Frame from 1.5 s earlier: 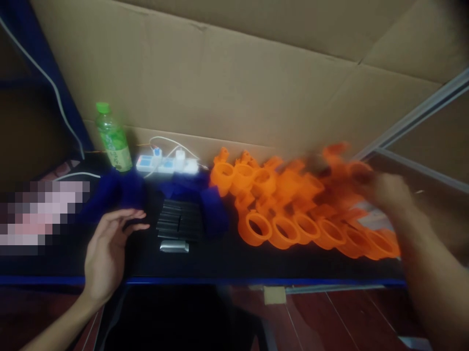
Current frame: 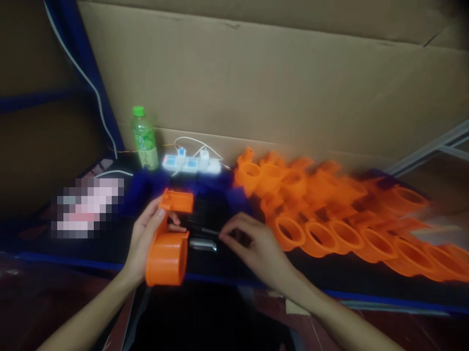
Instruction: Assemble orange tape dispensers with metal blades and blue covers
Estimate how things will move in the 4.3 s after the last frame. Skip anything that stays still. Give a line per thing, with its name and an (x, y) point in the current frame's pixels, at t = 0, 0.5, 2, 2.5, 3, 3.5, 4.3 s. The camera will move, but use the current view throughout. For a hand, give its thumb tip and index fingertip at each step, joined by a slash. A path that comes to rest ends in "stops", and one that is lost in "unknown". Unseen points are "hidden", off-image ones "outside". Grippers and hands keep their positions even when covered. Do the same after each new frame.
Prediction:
orange tape dispenser body: (169, 242) (176, 252) (174, 255) (172, 249) (170, 248) (170, 248) (182, 258)
serrated metal blade: (210, 232) (216, 211) (187, 202) (180, 199) (179, 198) (180, 198) (185, 203)
left hand: (166, 208)/(172, 197) (174, 212)/(186, 204) (174, 217)/(179, 204) (169, 211)/(175, 202) (169, 210)/(174, 202) (169, 210)/(174, 201) (179, 216)/(182, 206)
right hand: (223, 232)/(223, 235) (224, 213)/(226, 218) (240, 193)/(248, 198) (230, 200)/(234, 200) (224, 231)/(223, 224) (225, 229)/(224, 223) (199, 214)/(195, 210)

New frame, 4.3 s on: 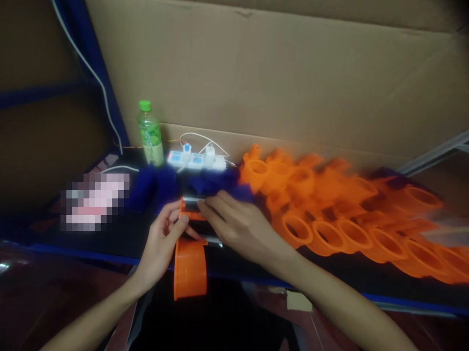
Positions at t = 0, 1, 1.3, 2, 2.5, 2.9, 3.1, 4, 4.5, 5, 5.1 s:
orange tape dispenser body: (190, 253) (189, 248) (170, 239) (173, 246) (182, 253) (186, 260) (188, 262) (194, 260) (189, 264) (188, 274) (187, 274)
serrated metal blade: (193, 199) (190, 195) (172, 185) (173, 192) (169, 195) (175, 198) (177, 200) (181, 205) stops
black plastic plate: (194, 206) (190, 202) (173, 191) (174, 197) (172, 200) (177, 204) (178, 207) (182, 212) stops
small blue end cap: hidden hidden hidden hidden (192, 196) (194, 201) (196, 205) (200, 209) (197, 210) (198, 214) (197, 214)
left hand: (187, 213)/(189, 202) (188, 211)/(185, 194) (165, 195)/(174, 201) (173, 199)/(182, 204) (171, 200)/(186, 206) (179, 206)/(188, 212) (181, 210)/(183, 207) (187, 215)/(180, 206) (184, 210)/(181, 202) (184, 213)/(183, 212) (184, 213)/(184, 211)
right hand: (208, 211)/(203, 207) (204, 214)/(190, 204) (215, 181)/(204, 176) (218, 173)/(217, 175) (205, 201)/(199, 200) (206, 214)/(199, 209) (206, 216)/(200, 204) (199, 217)/(205, 199) (207, 226)/(200, 213) (210, 234)/(202, 223) (211, 236)/(201, 224)

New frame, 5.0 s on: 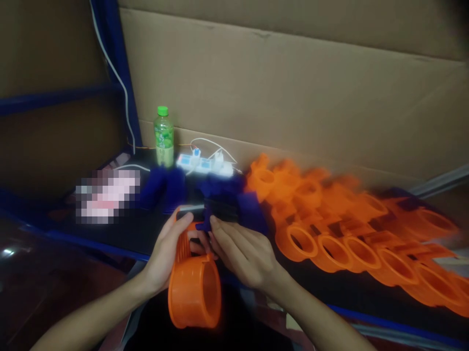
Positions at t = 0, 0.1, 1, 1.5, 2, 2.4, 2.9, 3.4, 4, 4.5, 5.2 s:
orange tape dispenser body: (193, 273) (193, 273) (196, 286) (198, 288) (212, 265) (194, 270) (189, 266) (197, 261) (197, 255) (200, 256) (201, 262)
serrated metal blade: (191, 207) (190, 207) (197, 216) (196, 211) hidden hidden hidden hidden hidden hidden (184, 249)
black plastic plate: (192, 214) (191, 214) (197, 226) (199, 219) hidden hidden hidden hidden hidden hidden (178, 251)
small blue end cap: (207, 216) (206, 216) (212, 232) (209, 226) (211, 213) (187, 221) (181, 215) (182, 214) (179, 220) (178, 226) (187, 284)
blue plastic cover: hidden hidden hidden hidden hidden (251, 202) (248, 204) (215, 220) (209, 235) (209, 235) (223, 267)
left hand: (193, 214)/(192, 213) (194, 214)/(193, 212) (203, 237)/(202, 216) (196, 213)/(204, 214) (188, 210)/(192, 206) (193, 213)/(192, 211) (185, 209)/(186, 207) (186, 210)/(184, 209) (185, 213)/(178, 210) (181, 221)/(172, 211) (193, 288)/(179, 239)
right hand: (217, 237)/(210, 225) (218, 239)/(210, 225) (224, 242)/(213, 228) (214, 244)/(208, 222) (220, 228)/(213, 205) (245, 207)/(245, 196) (261, 205)/(266, 210) (221, 230)/(227, 230) (207, 250)/(213, 241) (207, 252)/(219, 234) (220, 243)/(220, 233)

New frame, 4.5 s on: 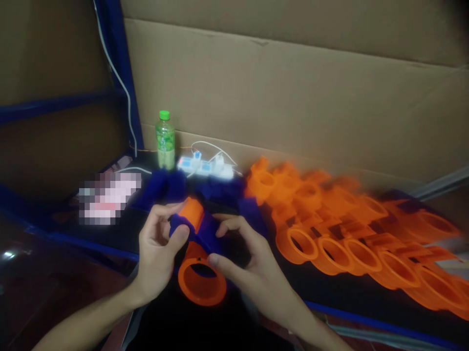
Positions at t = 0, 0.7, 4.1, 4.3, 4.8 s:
small blue end cap: (180, 228) (189, 285) hidden hidden hidden
blue plastic cover: (210, 237) (224, 269) hidden hidden hidden
left hand: (183, 223)/(174, 213) (194, 288)/(181, 241) (191, 218)/(197, 209) (206, 231)/(211, 207) (179, 209)/(188, 207)
right hand: (208, 254)/(220, 236) (221, 245)/(220, 235) unknown

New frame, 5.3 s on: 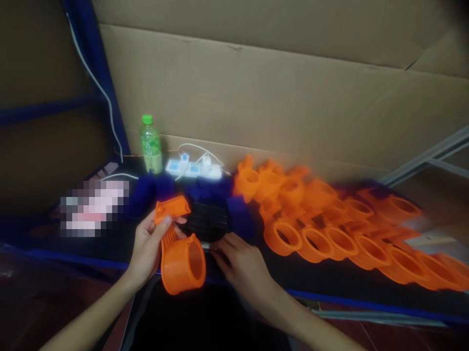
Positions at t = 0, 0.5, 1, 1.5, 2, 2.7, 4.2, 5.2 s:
orange tape dispenser body: (180, 249) (180, 248) (182, 252) (188, 266) (187, 272) (182, 279) (184, 285) (188, 263)
serrated metal blade: hidden hidden (228, 257) (224, 223) (222, 226) (222, 232) (225, 233) (205, 326)
left hand: (171, 215)/(179, 213) (172, 215)/(179, 215) (175, 217)/(184, 220) (190, 230)/(193, 228) (192, 234)/(195, 232) (195, 238)/(197, 240) (199, 243)/(202, 234) (192, 227)/(192, 219)
right hand: (217, 248)/(213, 250) (222, 250)/(217, 252) (243, 253)/(240, 257) (234, 225)/(236, 228) (233, 228)/(234, 231) (233, 234)/(234, 238) (233, 237)/(238, 239) (219, 323)/(205, 307)

